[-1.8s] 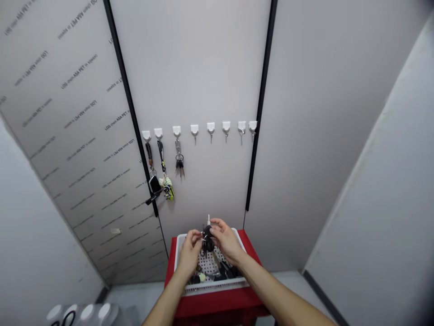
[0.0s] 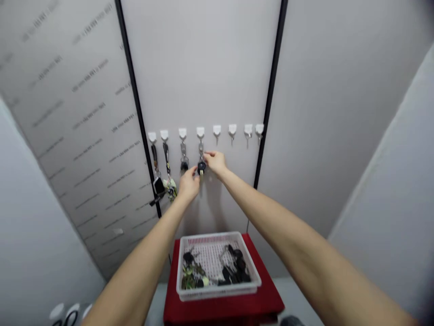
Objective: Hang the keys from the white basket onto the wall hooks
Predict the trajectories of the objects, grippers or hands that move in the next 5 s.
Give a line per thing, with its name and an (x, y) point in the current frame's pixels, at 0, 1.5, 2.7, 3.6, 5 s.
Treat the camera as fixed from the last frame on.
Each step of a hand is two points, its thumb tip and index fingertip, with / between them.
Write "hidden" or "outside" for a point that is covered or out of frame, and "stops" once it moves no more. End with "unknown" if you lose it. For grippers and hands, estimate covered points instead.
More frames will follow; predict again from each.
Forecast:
bunch of small black-headed keys: hidden (211, 253) (213, 185) (218, 148) (216, 149)
left hand: (197, 176)/(197, 167) (207, 250)/(206, 250) (211, 189)/(213, 185) (211, 189)/(212, 180) (219, 246)/(221, 248)
right hand: (204, 154)/(202, 154) (217, 260)/(212, 250) (216, 177)/(216, 177) (228, 161)/(225, 157) (225, 249)/(223, 250)

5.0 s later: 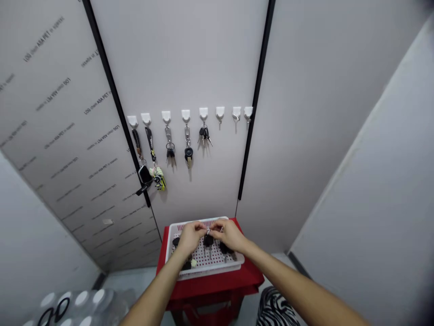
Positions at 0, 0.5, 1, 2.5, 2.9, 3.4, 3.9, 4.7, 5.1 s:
ring of black-headed keys: (208, 241) (208, 211) (220, 144) (220, 135) stops
black-headed keys on wide ring: hidden hidden hidden (219, 241) (214, 232) (220, 207) (235, 146) (236, 136) (236, 136)
left hand: (206, 231)/(208, 232) (209, 201)/(209, 200) (218, 150)/(219, 143) (205, 242)/(209, 237) (208, 236)/(206, 225) (218, 208)/(219, 203) (234, 154)/(236, 140) (228, 192)/(230, 178) (217, 249)/(223, 240)
right hand: (212, 233)/(210, 234) (213, 204)/(213, 206) (226, 134)/(227, 136) (219, 232)/(220, 235) (219, 221)/(217, 225) (222, 198)/(221, 201) (241, 132)/(242, 133) (245, 141)/(243, 137) (229, 239)/(225, 236)

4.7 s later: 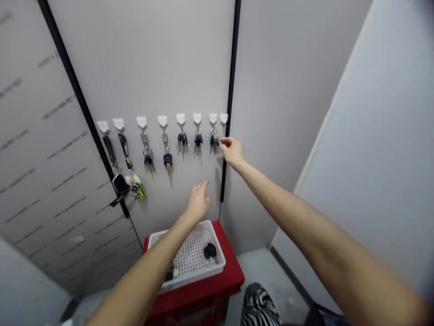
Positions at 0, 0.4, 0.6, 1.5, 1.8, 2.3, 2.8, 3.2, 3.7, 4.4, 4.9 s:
black key fob with black and brown strap: (116, 172) (116, 172) (116, 172) (116, 172) (116, 172) (116, 172) (116, 172) (116, 172) (116, 172) (99, 178) (121, 182)
neon green keychain with bow and black strap: (135, 183) (135, 183) (135, 183) (135, 183) (135, 183) (135, 183) (135, 183) (135, 183) (135, 183) (118, 172) (135, 185)
round black car key with silver clip: (167, 158) (167, 158) (167, 158) (167, 158) (167, 158) (167, 158) (167, 158) (167, 158) (167, 158) (163, 139) (148, 159)
keys with dark oval fob: (210, 251) (210, 251) (208, 253) (208, 217) (219, 168) (226, 137) (224, 142) stops
left hand: (206, 198)/(209, 183) (198, 257)/(204, 247) (198, 257)/(205, 251) (204, 216)/(206, 211) (216, 179)/(216, 166) (227, 155)/(228, 142) (208, 181)/(208, 171) (171, 190)/(161, 171) (145, 172)/(132, 153) (101, 149)/(105, 154) (129, 161)/(135, 163)
right hand: (221, 148)/(219, 144) (210, 245)/(207, 243) (205, 245)/(206, 247) (209, 207)/(207, 208) (224, 158)/(223, 158) (230, 127)/(227, 128) (227, 157)/(223, 157) (179, 194)/(177, 172) (160, 173)/(160, 157) (157, 137)/(159, 138) (138, 153)/(136, 156)

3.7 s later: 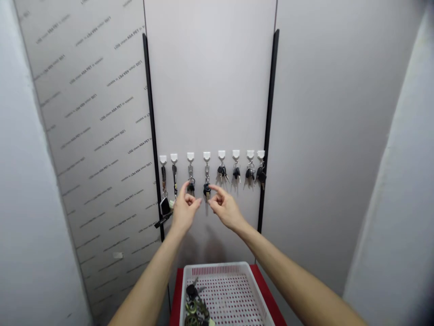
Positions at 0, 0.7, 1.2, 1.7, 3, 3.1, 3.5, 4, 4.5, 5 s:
black key fob with black and brown strap: (165, 197) (157, 199) (174, 205) (186, 176) (208, 282) stops
neon green keychain with bow and black strap: (173, 205) (170, 195) (184, 210) (199, 188) (218, 295) stops
key bunch on large ring with silver clip: (191, 184) (191, 184) (190, 185) (194, 164) hidden hidden hidden hidden hidden hidden
round black car key with silver clip: (207, 188) (207, 169) (192, 185) (198, 164) hidden hidden hidden hidden hidden hidden
bunch of small black-headed keys: (222, 172) (222, 172) (222, 172) (222, 172) (226, 155) (224, 166) (224, 171) (223, 153) (227, 161) (224, 157)
ring of black-headed keys: (236, 173) (236, 173) (236, 173) (236, 173) (231, 159) (229, 175) (218, 207) hidden hidden hidden
black-headed keys on wide ring: (250, 174) (250, 174) (250, 174) (250, 174) (250, 174) (250, 174) (250, 174) (251, 172) (259, 166) (233, 203)
keys with dark oval fob: (261, 175) (261, 175) (261, 175) (261, 175) (261, 175) (261, 175) (261, 175) (261, 175) (268, 153) (237, 196)
left hand: (198, 198)/(187, 181) (162, 175)/(163, 179) (181, 186)/(183, 189) (190, 162)/(191, 163) (225, 157)/(223, 161) (222, 168)/(219, 173) (228, 168)/(219, 167) (221, 149)/(223, 153) (226, 157)/(220, 160) (222, 151)/(220, 160)
right hand: (210, 201)/(208, 186) (205, 168)/(205, 168) (188, 181)/(185, 183) (192, 153)/(190, 161) (238, 152)/(234, 154) (234, 172)/(231, 174) (226, 198)/(224, 201) (255, 171)/(259, 165) (266, 158)/(263, 158) (240, 193)/(236, 193)

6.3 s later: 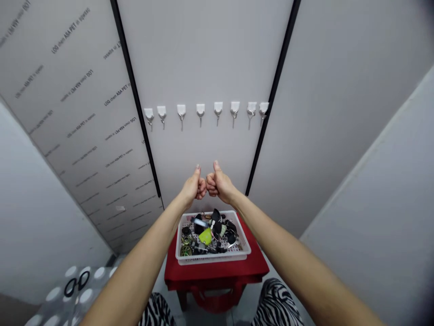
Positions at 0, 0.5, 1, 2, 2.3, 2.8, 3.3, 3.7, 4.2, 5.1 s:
black key fob with black and brown strap: (199, 225) (198, 223) (200, 223) (186, 208) (161, 176) (147, 154) (146, 154) (149, 155) (153, 155) (153, 155)
neon green keychain with bow and black strap: (207, 235) (207, 235) (207, 235) (207, 235) (207, 235) (207, 235) (207, 235) (207, 235) (207, 235) (211, 225)
left hand: (198, 166)/(202, 190) (196, 208)/(195, 211) (199, 220)/(201, 219) (189, 208)/(191, 205) (164, 177)/(164, 175) (151, 158)/(152, 157) (151, 160)/(151, 157) (156, 165)/(156, 160) (164, 185)/(165, 180) (211, 231)/(210, 224)
right hand: (216, 161)/(215, 183) (203, 213)/(206, 217) (218, 237)/(213, 234) (188, 181)/(186, 187) (158, 149)/(163, 158) (139, 130)/(148, 139) (139, 129)/(147, 140) (142, 134)/(153, 144) (191, 195)/(191, 193) (225, 224)/(224, 222)

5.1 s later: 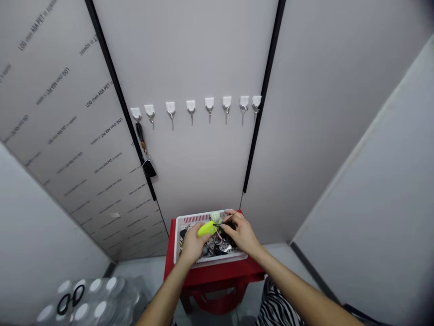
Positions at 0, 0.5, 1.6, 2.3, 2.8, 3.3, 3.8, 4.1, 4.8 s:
neon green keychain with bow and black strap: (210, 226) (194, 205) (191, 211) (176, 200) (160, 166) stops
left hand: (209, 234)/(208, 226) (198, 210)/(197, 206) (183, 214)/(180, 208) (166, 164)/(168, 170) (143, 122)/(144, 126) (147, 133)/(149, 134) (182, 210)/(185, 207) (196, 236)/(200, 232) (198, 239)/(203, 239)
right hand: (224, 225)/(223, 223) (207, 227)/(203, 215) (210, 191)/(209, 194) (177, 158)/(175, 154) (151, 117)/(148, 115) (153, 120)/(150, 120) (203, 198)/(200, 198) (222, 227)/(219, 225) (211, 222)/(212, 222)

